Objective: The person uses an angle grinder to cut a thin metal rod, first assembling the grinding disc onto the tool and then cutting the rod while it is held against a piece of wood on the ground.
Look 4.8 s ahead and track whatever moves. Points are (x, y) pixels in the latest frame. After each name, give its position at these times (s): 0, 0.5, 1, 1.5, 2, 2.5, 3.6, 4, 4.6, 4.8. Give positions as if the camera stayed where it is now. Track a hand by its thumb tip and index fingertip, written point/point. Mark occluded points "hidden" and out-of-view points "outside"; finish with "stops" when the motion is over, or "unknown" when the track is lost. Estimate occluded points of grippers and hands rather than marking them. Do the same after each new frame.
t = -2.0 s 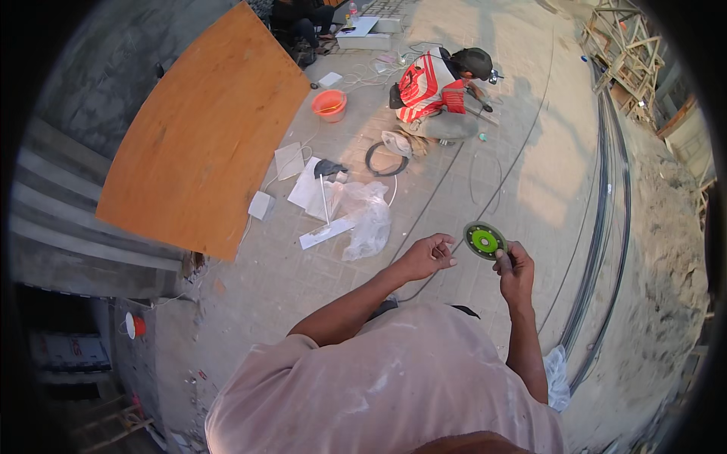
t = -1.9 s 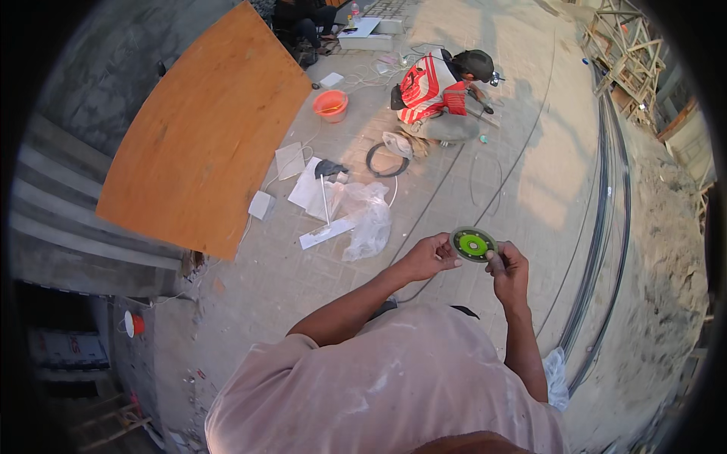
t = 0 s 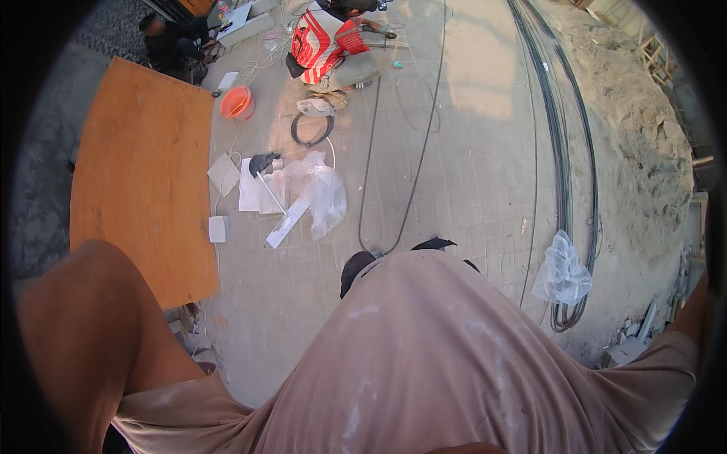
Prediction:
green cutting disc: hidden hidden outside (412, 133) (414, 166) (411, 164) (405, 187) (397, 201) (285, 228) (274, 231)

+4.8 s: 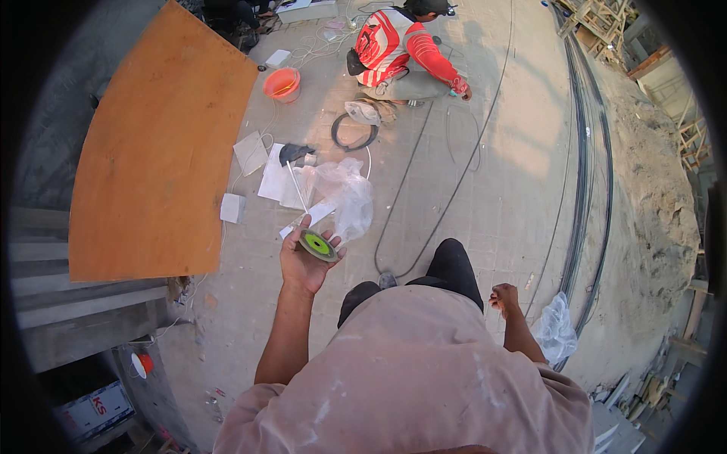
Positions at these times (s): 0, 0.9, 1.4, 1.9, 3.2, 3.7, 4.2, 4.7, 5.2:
green cutting disc: (319, 245) (275, 240) (237, 136) (222, 73) (288, 15) outside outside outside (321, 4)
left hand: (298, 226)/(312, 217) (274, 226)/(265, 228) (274, 177)/(274, 181) (225, 70)/(225, 67) (298, 11)/(300, 13) outside outside outside (335, 2)/(335, 6)
right hand: (493, 289)/(493, 291) (469, 118)/(468, 122) (456, 155)/(456, 154) (372, 33)/(375, 36) (368, 43)/(367, 46) (346, 26)/(347, 30) (349, 36)/(349, 39) (356, 32)/(357, 36) (349, 31)/(349, 37)

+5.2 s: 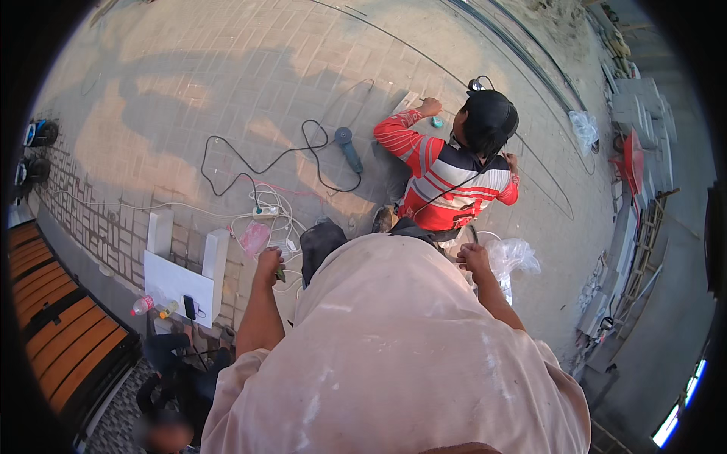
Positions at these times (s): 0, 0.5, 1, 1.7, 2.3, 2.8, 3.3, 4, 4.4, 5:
green cutting disc: (279, 274) (272, 268) (265, 272) (265, 285) (262, 263) (256, 273) (263, 201) (278, 128) stops
teal angle grinder: (349, 150) (349, 150) (349, 150) (349, 150) (349, 150) (349, 150) (346, 149) (359, 92) (372, 49) (396, 76)
left hand: (279, 247)/(279, 247) (269, 244)/(269, 243) (263, 248)/(263, 247) (261, 259)/(261, 258) (262, 239)/(261, 237) (262, 244)/(261, 244) (293, 165)/(292, 169) (355, 101)/(358, 91) (364, 55)/(377, 46) (381, 88)/(388, 79)
right hand: (462, 246)/(460, 246) (449, 238)/(448, 238) (427, 218)/(426, 215) (405, 209)/(409, 197) (431, 230)/(435, 222) (408, 233)/(412, 224) (342, 169)/(355, 158) (363, 86)/(349, 91) (372, 42)/(365, 45) (390, 75)/(388, 77)

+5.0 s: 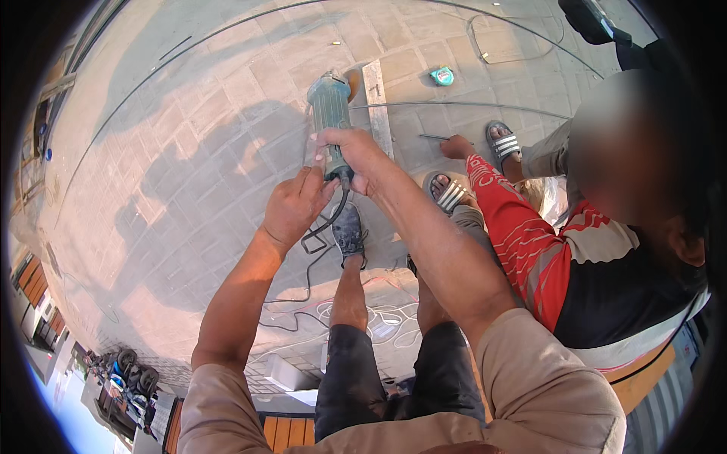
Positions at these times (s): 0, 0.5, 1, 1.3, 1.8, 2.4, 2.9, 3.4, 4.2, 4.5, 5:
teal angle grinder: (332, 119) (456, 152) (605, 180) (585, 220) (481, 176) (457, 150) (408, 122) (407, 116) (418, 126) (488, 162) (498, 153)
short metal rod: (436, 137) (436, 137) (436, 137) (578, 262) (378, 113) (382, 107) (366, 104) (367, 104) (374, 108) (433, 110) (436, 100)
left hand: (336, 185)/(328, 158) (420, 173)/(422, 178) (609, 284)/(629, 275) (573, 250)/(589, 242) (375, 110)/(377, 114) (381, 100)/(381, 105) (371, 100)/(372, 104) (372, 100)/(373, 104) (379, 104)/(379, 108) (432, 107)/(433, 111) (436, 98)/(436, 102)
right hand: (321, 138)/(322, 138) (434, 192)/(449, 179) (543, 226)/(557, 182) (525, 260)/(542, 217) (464, 219)/(476, 198) (440, 189)/(453, 176) (396, 152)/(409, 143) (394, 143)/(408, 135) (407, 153)/(418, 145) (468, 190)/(478, 185) (476, 178)/(485, 173)

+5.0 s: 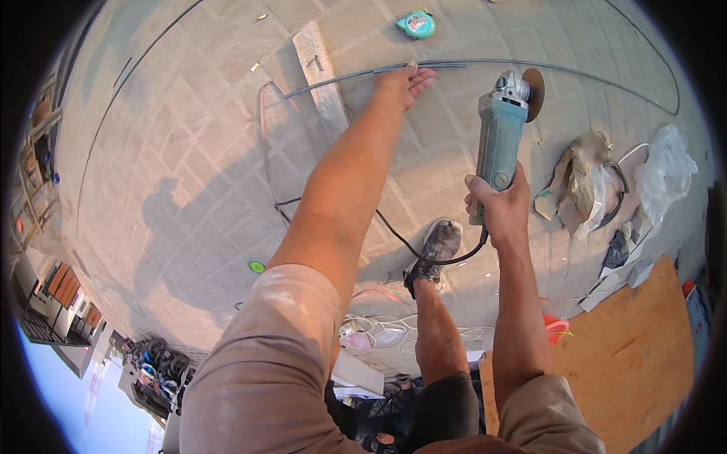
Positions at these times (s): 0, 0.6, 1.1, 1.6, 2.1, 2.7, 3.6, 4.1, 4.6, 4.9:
teal angle grinder: (501, 136) (454, 79) (456, 82) (504, 156) (464, 128) (349, 91) (365, 79) stops
short metal rod: (420, 66) (410, 66) (412, 64) outside stops
long bent metal rod: (483, 61) (483, 61) (483, 61) (483, 61) (473, 53) (436, 48) (440, 46) (440, 44) (446, 42) (447, 41)
left hand: (412, 63)/(415, 67) (407, 61)/(407, 63) (406, 60)/(407, 63) (345, 59)/(336, 46) (351, 69)/(344, 57) (284, 90)/(280, 91) (289, 88)/(285, 87) stops
right hand: (471, 178)/(489, 167) (447, 122)/(462, 109) (448, 121)/(460, 108) (476, 193)/(491, 180) (444, 172)/(465, 155) (339, 135)/(367, 114) (355, 121)/(378, 102) (359, 125)/(381, 107) stops

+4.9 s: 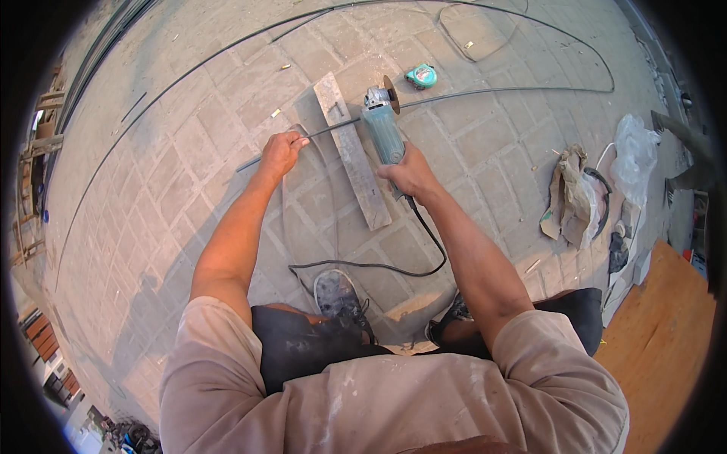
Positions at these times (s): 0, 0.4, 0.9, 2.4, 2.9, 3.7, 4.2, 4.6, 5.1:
teal angle grinder: (384, 129) (380, 125) (383, 127) (319, 160) (318, 160) (322, 165) (321, 156) (324, 166) (322, 160)
long bent metal rod: (437, 98) (439, 96) (441, 96) (412, 101) (408, 103) (412, 102) (417, 101) stops
left hand: (306, 139)/(299, 141) (305, 140)/(299, 143) (305, 140)/(299, 140) (298, 155)/(295, 155) stops
right hand: (378, 170)/(392, 157) (379, 166)/(392, 155) (381, 167)/(393, 155) (318, 203)/(337, 182) (319, 204)/(338, 182) (322, 210)/(338, 189) (320, 199)/(337, 178) (324, 210)/(340, 190) (321, 204)/(338, 182)

